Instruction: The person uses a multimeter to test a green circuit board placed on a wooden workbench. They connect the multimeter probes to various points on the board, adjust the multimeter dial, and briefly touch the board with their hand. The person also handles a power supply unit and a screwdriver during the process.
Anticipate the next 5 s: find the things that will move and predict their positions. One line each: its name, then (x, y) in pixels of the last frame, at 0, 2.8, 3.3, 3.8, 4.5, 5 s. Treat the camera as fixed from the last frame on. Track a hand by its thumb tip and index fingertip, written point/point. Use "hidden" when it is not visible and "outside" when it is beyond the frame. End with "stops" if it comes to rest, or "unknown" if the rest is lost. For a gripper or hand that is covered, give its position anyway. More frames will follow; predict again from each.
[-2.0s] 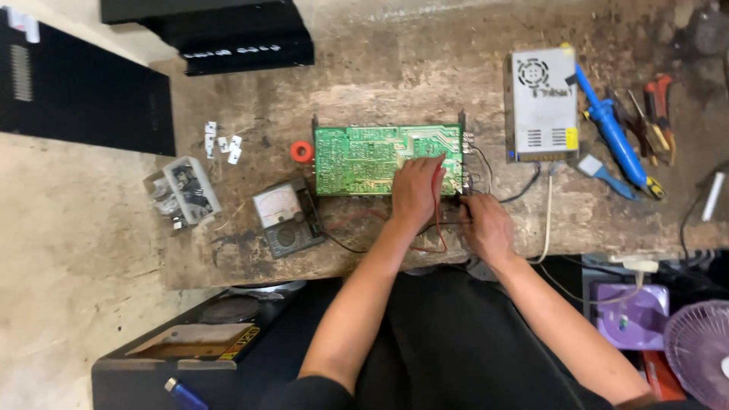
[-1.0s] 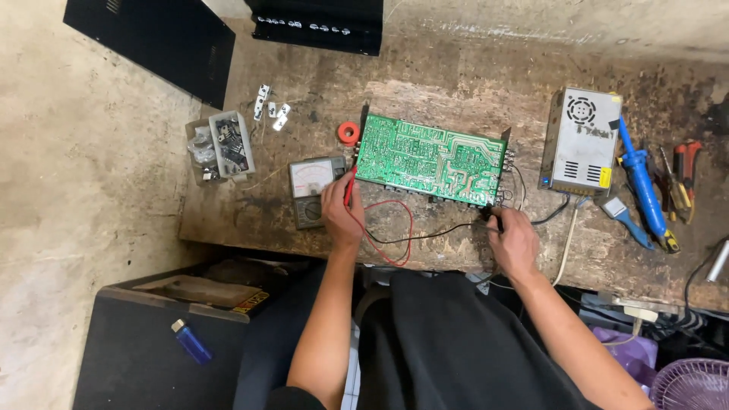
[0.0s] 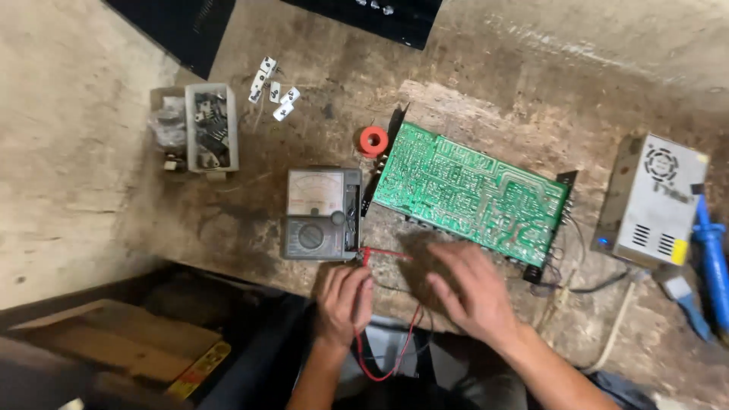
red multimeter probe: (366, 264) (382, 264) (364, 295) (350, 307) (350, 302) (352, 302)
black multimeter probe: hidden hidden (367, 326) (357, 341) stops
left hand: (369, 281)/(371, 273) (386, 272)/(378, 255) (369, 311)/(369, 294) (358, 324)/(360, 303) stops
right hand: (429, 281)/(430, 254) (458, 334)/(452, 320) (447, 317)/(446, 289) (411, 188)/(410, 155) (398, 209)/(404, 172) (391, 225)/(397, 182)

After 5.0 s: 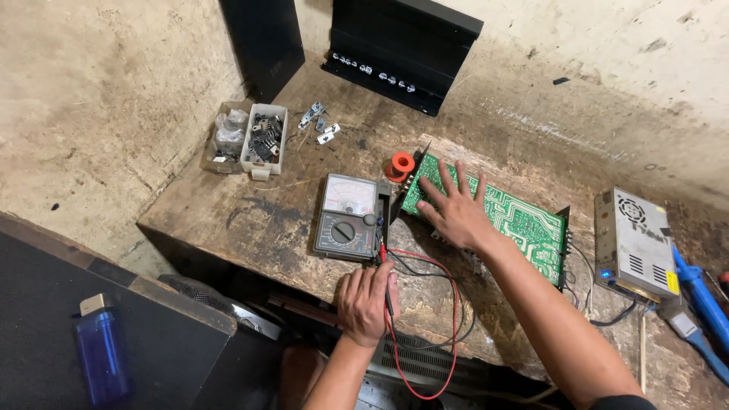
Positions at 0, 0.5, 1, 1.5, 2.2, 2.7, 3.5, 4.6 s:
red multimeter probe: (384, 257) (382, 258) (374, 256) (361, 242) (369, 225) (370, 222) (374, 221) (465, 276)
left hand: (393, 274)/(392, 261) (389, 275)/(390, 261) (384, 272)/(383, 261) (368, 256)/(371, 249) (377, 241)/(377, 231) (377, 237)/(377, 227) (384, 235)/(382, 225) (417, 196)/(413, 173)
right hand: (417, 203)/(419, 175) (416, 198)/(421, 167) (418, 195)/(416, 171) (430, 179)/(416, 150) (409, 149)/(410, 136) (401, 147)/(403, 147) (409, 157)/(402, 136) (487, 307)/(474, 284)

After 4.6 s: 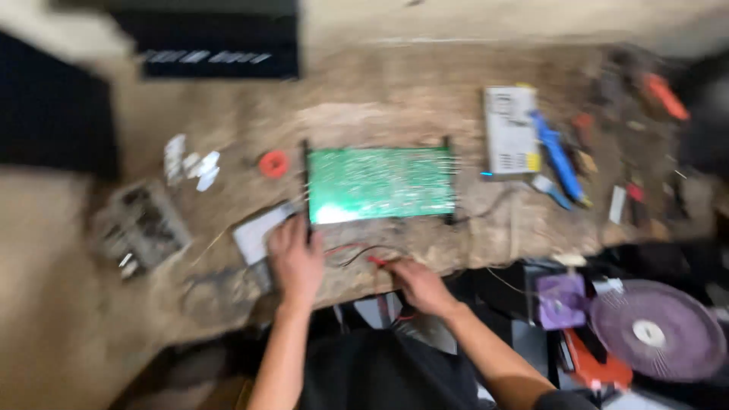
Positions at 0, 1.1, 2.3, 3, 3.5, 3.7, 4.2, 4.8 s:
right hand: (400, 279)/(387, 268) (408, 274)/(397, 268) (306, 228)/(309, 197) (305, 223)/(310, 191) (320, 218)/(331, 182) (331, 217)/(345, 189) (341, 219)/(352, 191) (366, 212)/(385, 186)

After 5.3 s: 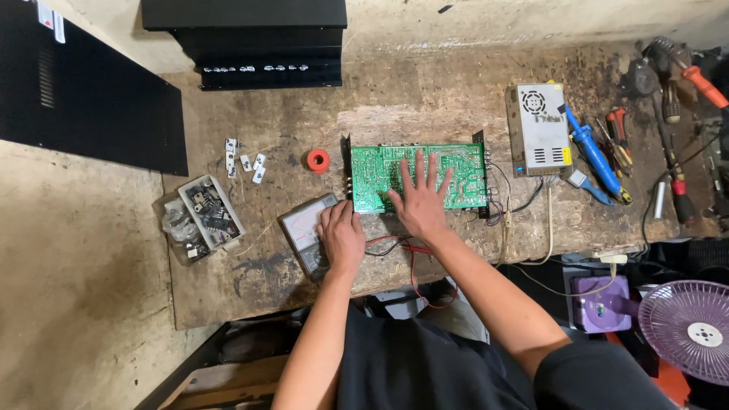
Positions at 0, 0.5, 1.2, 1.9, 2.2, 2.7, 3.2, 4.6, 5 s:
right hand: (386, 188)/(401, 161) (399, 185)/(415, 167) (413, 205)/(420, 180) (502, 257)/(512, 251) (486, 258)/(507, 247) stops

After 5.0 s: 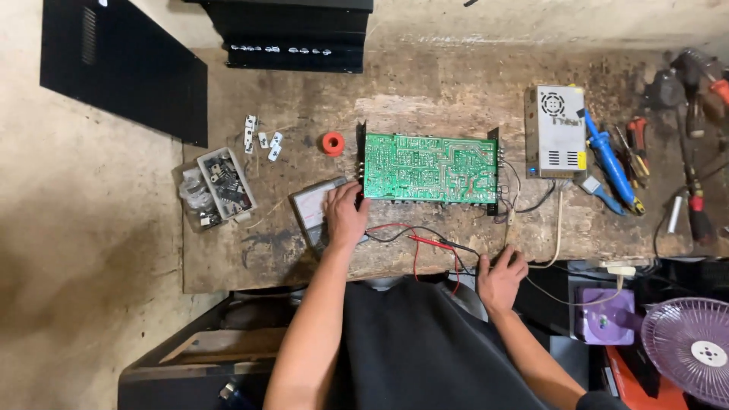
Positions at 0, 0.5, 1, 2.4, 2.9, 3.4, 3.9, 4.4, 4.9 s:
white power plug with cord: (621, 276) (621, 276) (607, 281) (582, 233) stops
right hand: (484, 258)/(511, 246) (562, 273)/(570, 266) (599, 294)/(604, 290) (582, 239)/(592, 238) stops

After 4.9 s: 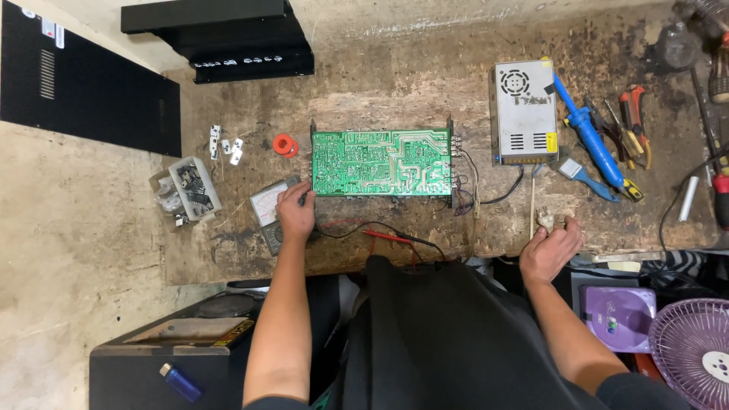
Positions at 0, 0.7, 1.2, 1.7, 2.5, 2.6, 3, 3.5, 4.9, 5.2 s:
white power plug with cord: (546, 220) (546, 218) (546, 220) (545, 219) (549, 224) (548, 225) (550, 225) (546, 225) (622, 279) (619, 274)
left hand: (313, 192)/(311, 187) (314, 193)/(311, 188) (313, 192)/(310, 185) (308, 196)/(311, 183) (314, 197)/(308, 188) (314, 196)/(308, 188) (314, 196)/(309, 185) (315, 197)/(309, 188) (317, 201)/(310, 184) (304, 207)/(297, 189)
right hand: (542, 228)/(552, 228) (544, 228)/(553, 228) (542, 228)/(552, 227) (542, 227)/(554, 226) (544, 235)/(553, 235) (543, 236)/(552, 235) (546, 236)/(554, 234) (543, 235)/(552, 234) (623, 286)/(627, 281) (619, 283)/(626, 277)

